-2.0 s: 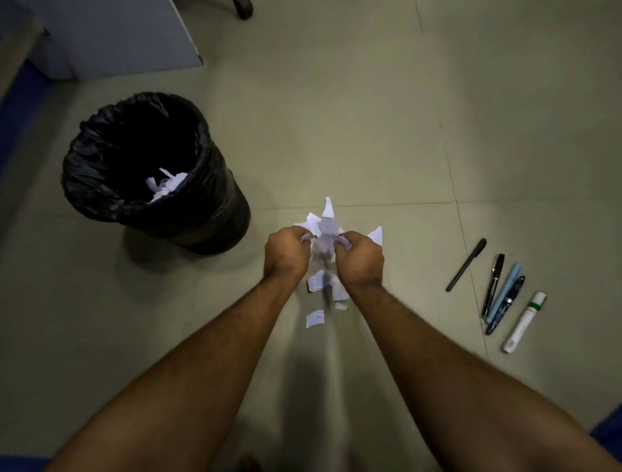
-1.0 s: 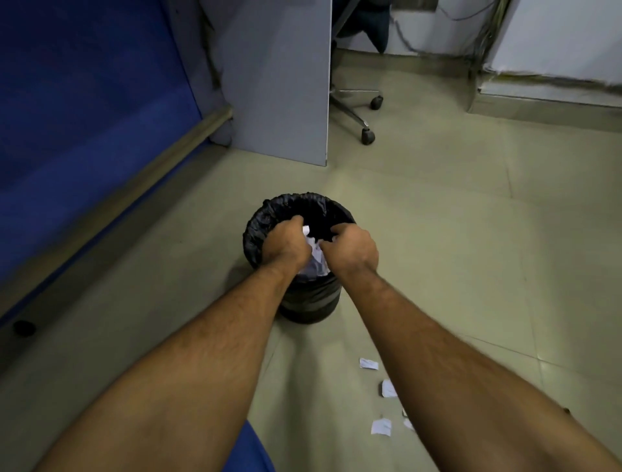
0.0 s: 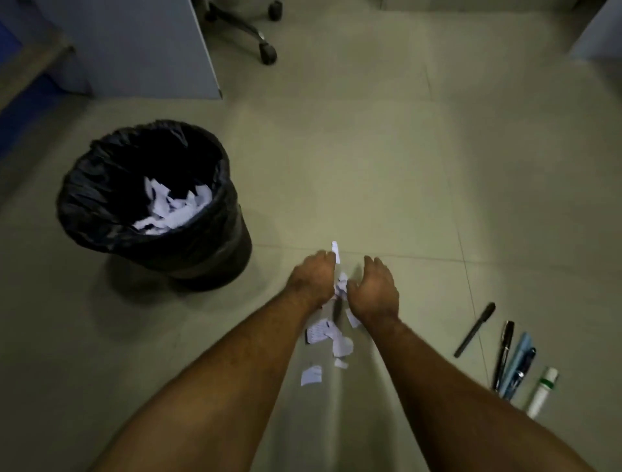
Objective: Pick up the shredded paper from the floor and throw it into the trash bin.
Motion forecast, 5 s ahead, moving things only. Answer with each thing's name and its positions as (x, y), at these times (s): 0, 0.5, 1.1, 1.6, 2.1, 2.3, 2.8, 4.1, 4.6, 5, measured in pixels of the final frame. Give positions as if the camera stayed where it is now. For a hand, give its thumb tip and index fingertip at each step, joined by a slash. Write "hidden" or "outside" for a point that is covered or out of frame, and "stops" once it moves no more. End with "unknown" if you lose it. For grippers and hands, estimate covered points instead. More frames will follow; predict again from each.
handful of white paper scraps: (335, 311) (336, 311) (329, 316) (321, 322) (331, 300) (315, 251) (183, 170) (164, 206) stops
left hand: (333, 286)/(329, 254) (332, 307)/(334, 275) (320, 349)/(325, 308) (309, 322)/(319, 317) (300, 301)/(318, 297) (286, 255)/(302, 248) (123, 169)/(144, 163) (214, 164)/(229, 164) (327, 336)/(324, 323) (318, 365)/(305, 347)
right hand: (350, 282)/(368, 264) (355, 309)/(357, 282) (333, 354)/(340, 296) (331, 345)/(329, 331) (349, 311)/(338, 300) (328, 256)/(324, 243) (178, 161)/(166, 154) (251, 167)/(241, 151) (361, 326)/(360, 312) (355, 361)/(359, 341)

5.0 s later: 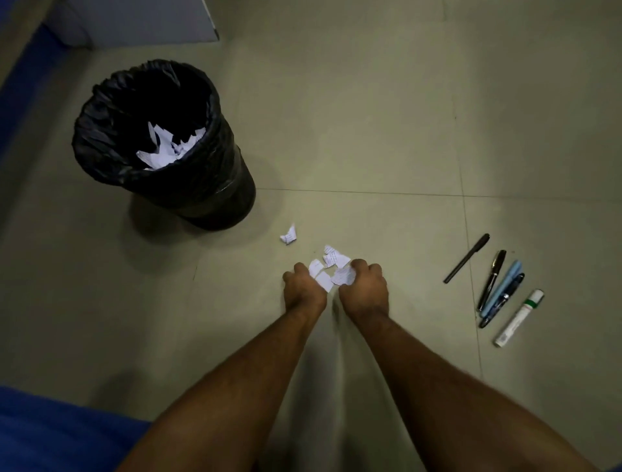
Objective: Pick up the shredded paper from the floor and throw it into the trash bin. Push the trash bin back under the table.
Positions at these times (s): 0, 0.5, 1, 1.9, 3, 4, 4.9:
black trash bin with liner: (164, 144) (164, 144) (164, 144) (164, 144) (95, 161) outside outside
handful of white paper scraps: (330, 271) (322, 260) (333, 266) (267, 159) (94, 185) stops
left hand: (317, 290)/(305, 276) (313, 269)/(301, 226) (322, 264)/(321, 266) (222, 142)/(231, 135) (36, 195)/(31, 190) unknown
right hand: (349, 286)/(354, 270) (318, 273)/(337, 236) (335, 264)/(333, 264) (257, 147)/(259, 131) (111, 165)/(125, 147) unknown

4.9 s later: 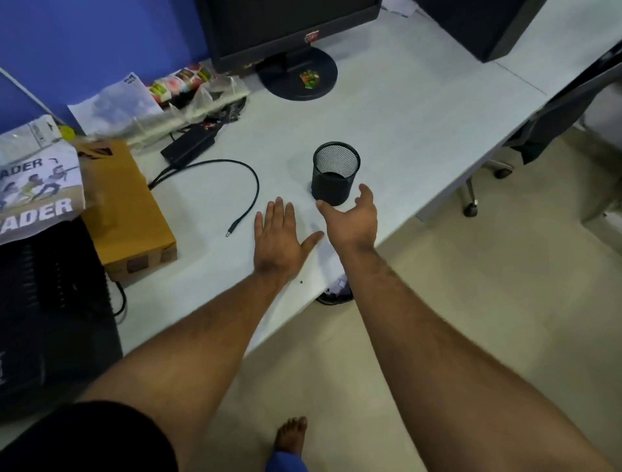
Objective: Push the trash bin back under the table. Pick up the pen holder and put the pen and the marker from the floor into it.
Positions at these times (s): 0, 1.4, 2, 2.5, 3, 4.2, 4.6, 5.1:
black mesh pen holder: (334, 173) (478, 436) (463, 467) outside outside outside outside outside
slim dark gray pen: (445, 455) (445, 455) (445, 455) (454, 456) outside outside outside outside
glossy black pen: (448, 471) (448, 471) (448, 471) (448, 471) (448, 471) (479, 466) outside outside
left hand: (319, 231)/(286, 204) (441, 413)/(444, 400) (445, 446)/(446, 444) (449, 457)/(450, 453) outside outside/(486, 470) outside outside
right hand: (319, 199)/(360, 185) (466, 433)/(494, 441) (456, 461)/(475, 471) outside outside outside outside outside

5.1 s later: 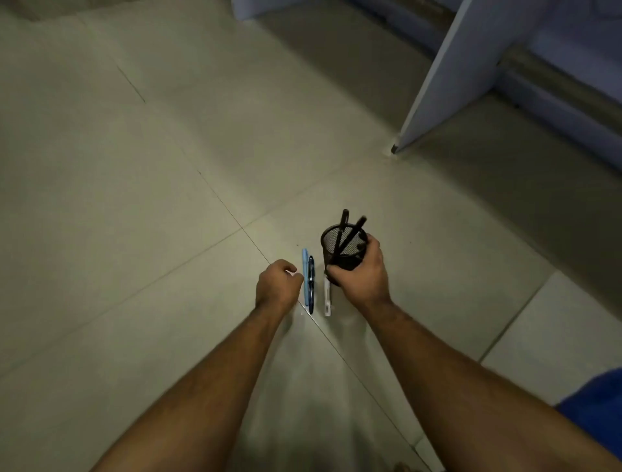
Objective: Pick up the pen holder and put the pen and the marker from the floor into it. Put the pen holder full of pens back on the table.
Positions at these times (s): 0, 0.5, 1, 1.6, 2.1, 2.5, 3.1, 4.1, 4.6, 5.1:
black mesh pen holder: (344, 249) (342, 261) (338, 259) (353, 260) (349, 261) (356, 257) (335, 262) hidden hidden hidden
slim dark gray pen: (341, 232) (359, 256) (342, 254) (365, 264) (397, 269) (392, 268) (366, 268) hidden hidden hidden
glossy black pen: (351, 236) (343, 247) (340, 245) (353, 243) (348, 244) (356, 238) (334, 243) hidden hidden hidden
light blue pen: (305, 276) (304, 268) (293, 232) (359, 243) (357, 244) (368, 231) (344, 234) hidden hidden hidden
dark blue patterned pen: (311, 284) (311, 284) (311, 284) (316, 273) (312, 226) (360, 243) (340, 247) hidden hidden hidden
white marker with green cap: (328, 294) (328, 294) (328, 294) (328, 294) (328, 294) (328, 294) (292, 225) hidden hidden hidden
left hand: (297, 275)/(297, 271) (307, 275)/(297, 276) (293, 235)/(291, 231) (318, 278)/(311, 279) (316, 227)/(310, 228) (320, 262)/(317, 262) (298, 224)/(291, 229) unknown
right hand: (326, 267)/(356, 239) (326, 278)/(353, 250) (322, 276)/(350, 247) (337, 276)/(367, 249) (332, 276)/(364, 248) (340, 269)/(370, 245) (323, 277)/(348, 249) unknown

